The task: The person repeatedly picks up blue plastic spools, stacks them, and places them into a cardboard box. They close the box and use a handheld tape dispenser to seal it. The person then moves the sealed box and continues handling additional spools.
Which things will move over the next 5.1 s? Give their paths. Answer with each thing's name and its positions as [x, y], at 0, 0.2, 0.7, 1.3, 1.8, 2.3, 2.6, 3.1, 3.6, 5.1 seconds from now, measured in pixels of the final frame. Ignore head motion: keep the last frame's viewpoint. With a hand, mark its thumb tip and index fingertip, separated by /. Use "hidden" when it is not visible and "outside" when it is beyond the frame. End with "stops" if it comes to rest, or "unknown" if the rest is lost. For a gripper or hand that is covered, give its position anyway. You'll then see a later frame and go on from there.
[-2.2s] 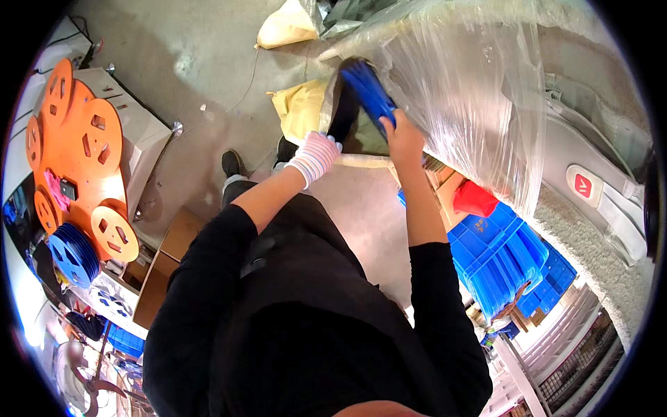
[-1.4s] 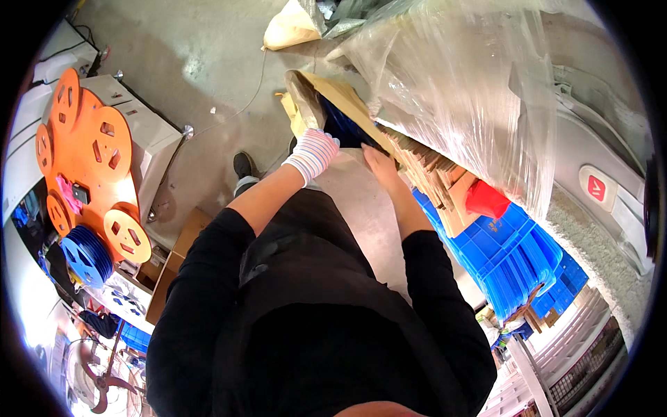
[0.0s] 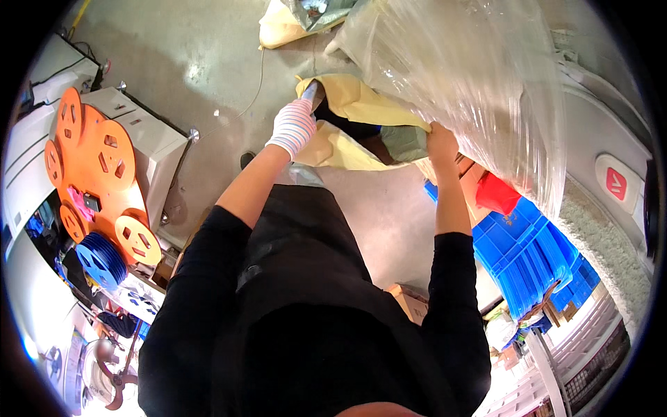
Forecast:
yellow woven sack: [354, 121] [357, 113] [330, 128] [330, 128] hidden hidden hidden hidden hidden hidden
stack of blue spools: [102, 260] [102, 260] [102, 260] [102, 260] [102, 260] [104, 261] [99, 306] [139, 342] [141, 348] [135, 338]
left hand: [310, 118]/[311, 88] [321, 117]/[318, 81] [247, 180]/[236, 163] [245, 278]/[243, 277] [271, 265]/[276, 261] [236, 276]/[246, 272] [226, 284]/[231, 281] [221, 302]/[219, 301] [188, 340]/[183, 342] [145, 349]/[140, 346]
right hand: [429, 130]/[431, 131] [426, 119]/[432, 118] [320, 170]/[319, 147] [176, 194]/[175, 181] [116, 236]/[111, 239] [122, 242]/[120, 242] [97, 293]/[97, 290] [95, 330]/[104, 326] [97, 333]/[106, 329] [97, 341]/[101, 334]

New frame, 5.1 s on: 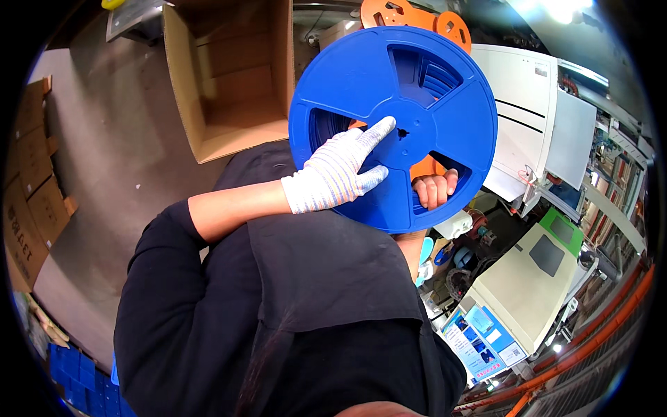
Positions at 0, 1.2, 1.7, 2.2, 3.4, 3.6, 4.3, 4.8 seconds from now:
stack of blue spools: [394, 131] [392, 129] [392, 135] [383, 141] [377, 105] [377, 104] [372, 114] [375, 114]
blue plastic spool: [399, 132] [244, 62] [233, 78] [239, 80] [177, 80] [184, 75] [197, 80] [256, 70]
left hand: [380, 171]/[389, 119] [225, 86]/[287, 72] [215, 98]/[273, 85] [224, 99]/[279, 85] [158, 110]/[205, 77] [163, 102]/[211, 74] [198, 86]/[226, 79] [249, 65]/[251, 71]
right hand: [465, 196]/[451, 192] [444, 165]/[421, 151] [447, 180]/[423, 169] [438, 178]/[423, 174] [436, 194]/[429, 185] [437, 198]/[429, 187] [441, 187]/[431, 175] [440, 187]/[429, 177]

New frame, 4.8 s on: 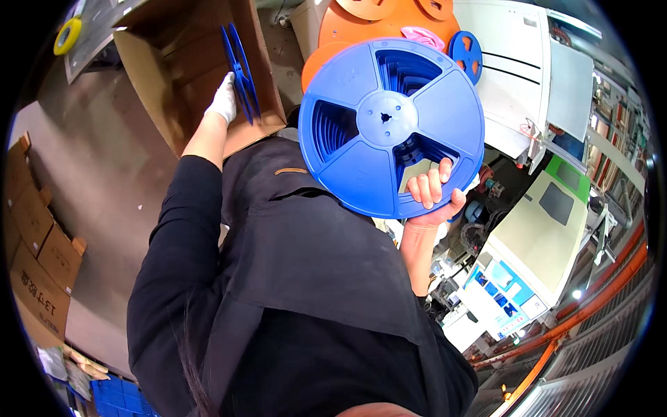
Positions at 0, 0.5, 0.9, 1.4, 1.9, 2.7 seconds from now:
stack of blue spools: [390, 126] [380, 119] [385, 123] [379, 121] [382, 114] [389, 125]
blue plastic spool: hidden [382, 113] [387, 118] [381, 123] [376, 114] [233, 89]
left hand: [231, 71]/[235, 75] [372, 107]/[377, 93] [373, 110]/[381, 105] [185, 112]/[172, 120] [326, 123]/[324, 87] [213, 108]/[272, 82]
right hand: [459, 189]/[447, 178] [458, 189]/[445, 178] [456, 188]/[443, 178] [455, 195]/[441, 186] [458, 190]/[442, 179] [435, 144]/[420, 143]

